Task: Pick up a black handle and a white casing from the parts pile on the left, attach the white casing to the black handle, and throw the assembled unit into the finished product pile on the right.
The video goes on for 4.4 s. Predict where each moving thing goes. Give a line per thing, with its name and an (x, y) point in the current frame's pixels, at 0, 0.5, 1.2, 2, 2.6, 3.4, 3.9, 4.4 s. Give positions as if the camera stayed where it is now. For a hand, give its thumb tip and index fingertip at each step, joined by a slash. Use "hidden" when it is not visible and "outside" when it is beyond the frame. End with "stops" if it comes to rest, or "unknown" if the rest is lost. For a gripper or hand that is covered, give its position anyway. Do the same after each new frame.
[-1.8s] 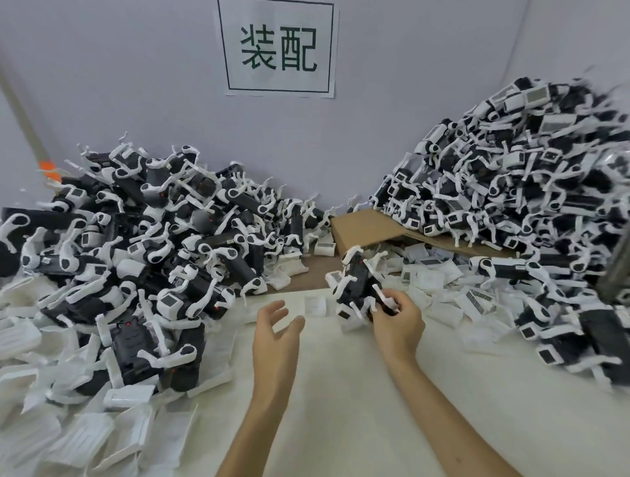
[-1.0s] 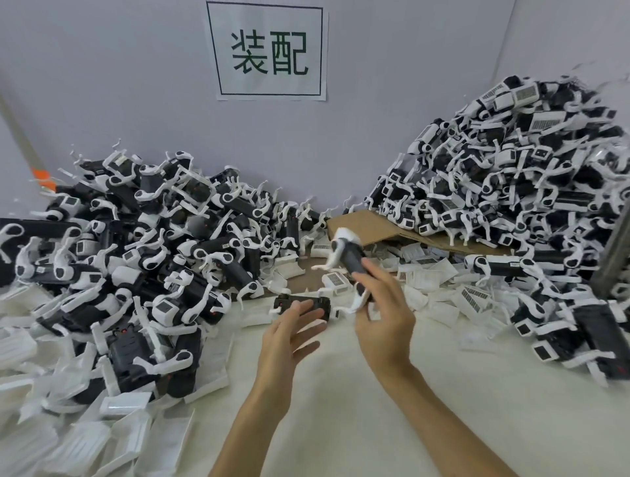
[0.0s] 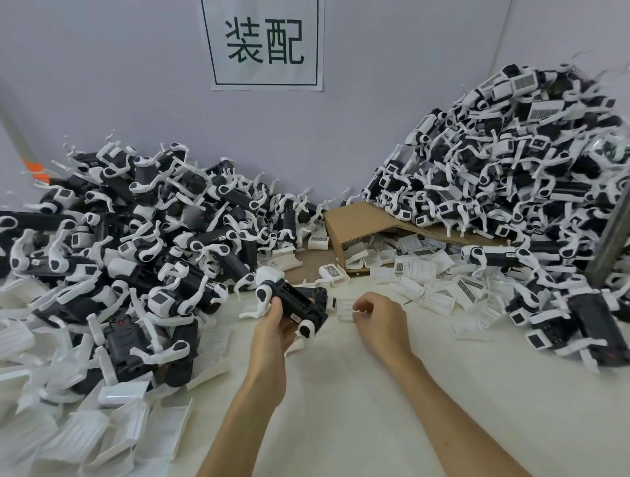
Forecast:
black handle body with white legs: (292, 303) (313, 311) (295, 314) (288, 306) (298, 307) stops
white casing with grille pattern: (345, 310) (335, 289) (302, 297) (291, 300) (303, 303) (299, 307) stops
left hand: (279, 298)/(301, 295) (308, 304)/(318, 309) (283, 300)/(305, 306) (281, 295)/(296, 295) (293, 298)/(304, 294) (315, 301)/(316, 291) (325, 327)/(320, 308) (321, 318)/(320, 300)
right hand: (358, 314)/(353, 310) (350, 302)/(340, 285) (314, 307)/(308, 288) (303, 304)/(297, 289) (318, 296)/(304, 287) (309, 298)/(296, 297) (308, 305)/(300, 297) (307, 299)/(302, 292)

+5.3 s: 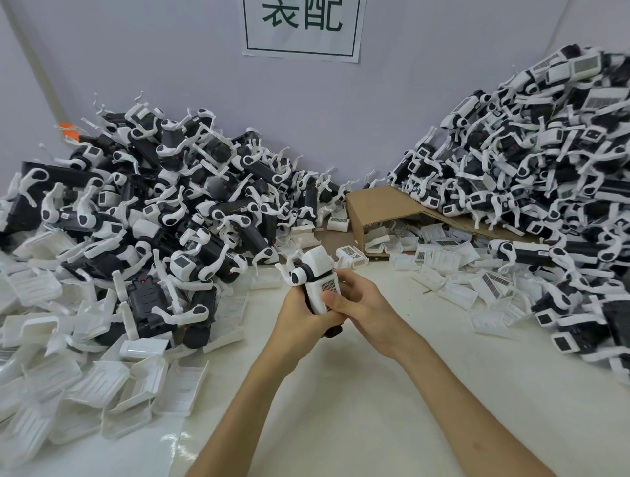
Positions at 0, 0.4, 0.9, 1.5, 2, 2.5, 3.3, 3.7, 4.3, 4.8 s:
black handle body with white legs: (319, 288) (319, 291) (317, 290) (309, 283) (315, 289) (281, 280) (309, 287) (307, 287) (301, 282) (296, 280)
white casing with grille pattern: (324, 291) (320, 294) (319, 294) (314, 280) (324, 286) (316, 289) (323, 282) (319, 282) (309, 285) (303, 285)
left hand: (339, 313)/(340, 293) (342, 314)/(338, 296) (325, 271)/(330, 273) (291, 263)/(329, 267) (299, 262)/(337, 274) (256, 257)/(303, 263) (306, 259)/(326, 265) (302, 263)/(320, 272) (327, 277)/(327, 279) (324, 282)/(319, 276)
right hand: (321, 288)/(314, 273) (318, 287)/(306, 286) (325, 284)/(306, 279) (317, 281)/(316, 265) (311, 296)/(312, 271) (302, 304)/(309, 267) (307, 290)/(321, 266) (308, 291)/(318, 274) (309, 293)/(316, 280) (304, 295)/(311, 282)

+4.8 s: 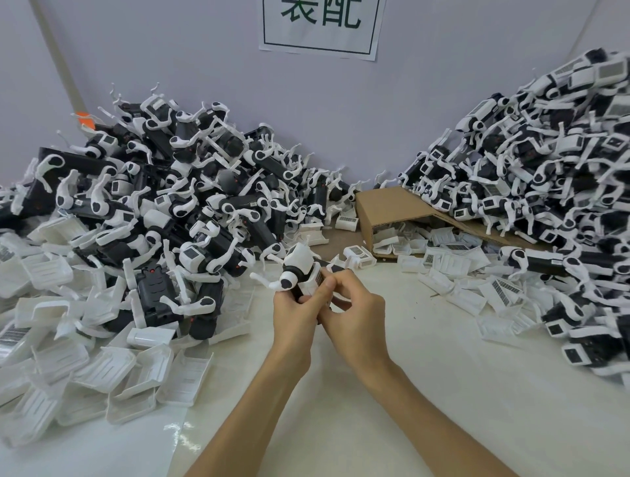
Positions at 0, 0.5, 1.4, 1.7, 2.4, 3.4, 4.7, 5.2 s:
black handle body with white legs: (304, 277) (305, 273) (314, 271) (316, 270) (321, 272) (320, 280) (302, 274) (335, 281)
white casing with grille pattern: (311, 282) (310, 277) (314, 284) (318, 279) (321, 282) (324, 283) (303, 278) (347, 277)
left hand: (332, 281)/(327, 274) (317, 278)/(328, 256) (321, 261)/(334, 272) (308, 255)/(332, 263) (304, 258)/(338, 267) (311, 265)/(333, 265) (314, 264)/(331, 263) (332, 294)/(334, 266)
right hand: (311, 292)/(319, 279) (312, 281)/(321, 260) (319, 280)/(327, 253) (301, 290)/(320, 254) (300, 293)/(325, 276) (324, 283)/(324, 268) (312, 289)/(313, 255) (324, 284)/(336, 264)

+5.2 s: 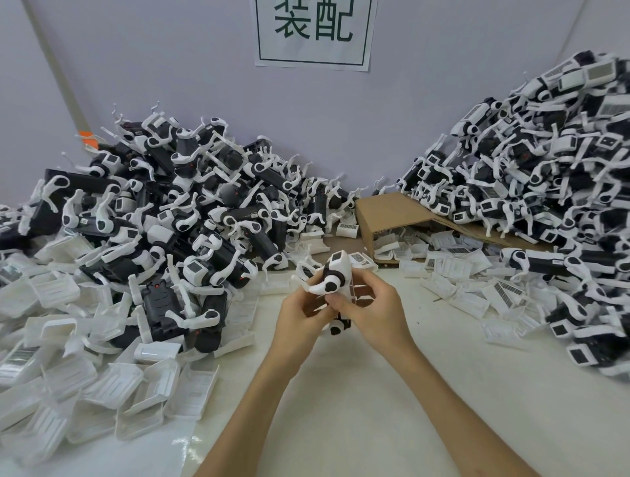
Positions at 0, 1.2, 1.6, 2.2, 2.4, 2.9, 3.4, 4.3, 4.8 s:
black handle body with white legs: (337, 289) (325, 295) (340, 296) (335, 292) (334, 293) (311, 279) (321, 285) (333, 289) (307, 283)
white casing with grille pattern: (348, 285) (358, 278) (355, 287) (347, 284) (343, 285) (316, 272) (324, 273) (335, 276) (314, 285)
left hand: (334, 303)/(335, 274) (322, 302)/(326, 292) (338, 293)/(341, 278) (333, 291)/(334, 276) (334, 292)/(335, 277) (310, 280)/(308, 271) (325, 284)/(320, 286) (312, 274)/(318, 294) (308, 270)/(316, 270)
right hand: (326, 292)/(337, 273) (345, 287)/(350, 267) (348, 279)/(361, 288) (343, 287)/(354, 287) (337, 291)/(350, 287) (324, 297)/(321, 273) (325, 314)/(331, 271) (329, 298)/(342, 270) (335, 312)/(315, 273)

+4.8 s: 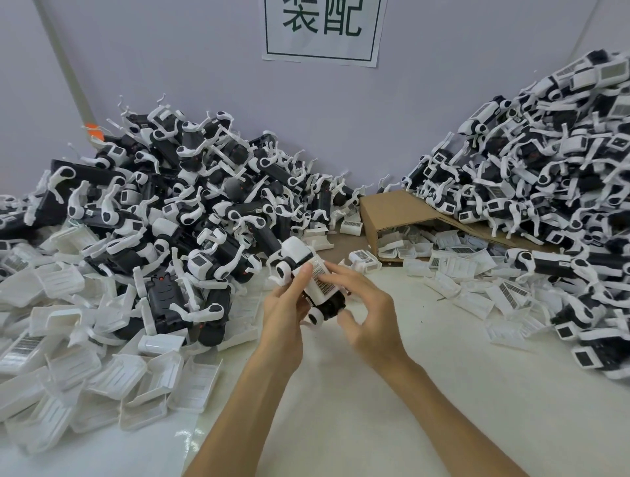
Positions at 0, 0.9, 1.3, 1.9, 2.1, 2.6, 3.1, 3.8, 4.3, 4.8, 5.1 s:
black handle body with white legs: (312, 279) (342, 286) (342, 292) (331, 279) (331, 282) (332, 279) (337, 277) (332, 280) (337, 269) (344, 308) (347, 323)
white casing with grille pattern: (319, 281) (346, 295) (343, 300) (332, 279) (331, 281) (333, 281) (337, 279) (330, 281) (325, 282) (335, 310) (345, 318)
left hand: (313, 266)/(321, 267) (336, 279)/(349, 276) (334, 281)/(347, 279) (329, 283)/(335, 269) (324, 288)/(330, 272) (328, 285)/(332, 270) (321, 277)/(336, 269) (329, 284)/(339, 273) (329, 288)/(323, 261) (320, 280)/(328, 280) (264, 272)/(287, 273)
right hand: (340, 308)/(320, 269) (344, 276)/(338, 273) (341, 279)/(343, 283) (332, 283)/(329, 269) (334, 288)/(330, 274) (330, 292)/(329, 272) (338, 286)/(328, 271) (336, 281)/(331, 272) (349, 282)/(371, 241) (355, 290)/(343, 277) (366, 294)/(352, 295)

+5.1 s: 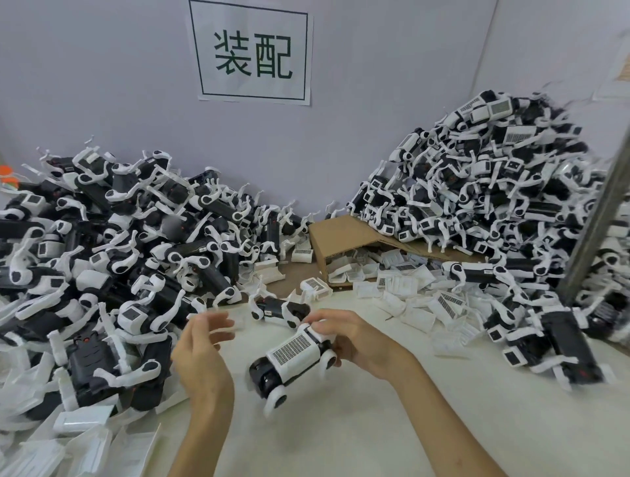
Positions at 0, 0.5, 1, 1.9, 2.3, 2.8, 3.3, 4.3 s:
black handle body with white legs: (291, 362) (463, 2) (549, 79) (518, 301) stops
black handle body with white legs and fitted casing: (279, 309) (279, 309) (279, 309) (293, 322) (298, 318) (335, 360) (337, 351) (315, 342)
white casing with grille pattern: (292, 355) outside hidden hidden hidden hidden hidden hidden
left hand: (205, 318)/(230, 316) (200, 325)/(226, 318) (255, 338)/(257, 335) (278, 354)/(287, 358) (275, 354)/(285, 360) (283, 321)/(308, 346) (321, 357)/(318, 348) (244, 323)/(253, 328)
right hand: (310, 327)/(298, 329) (441, 59)/(426, 82) (315, 321)/(305, 314) (294, 346)/(299, 315) (321, 320)/(316, 305) (319, 297)/(303, 322) (328, 294)/(304, 303) (335, 341)/(324, 337)

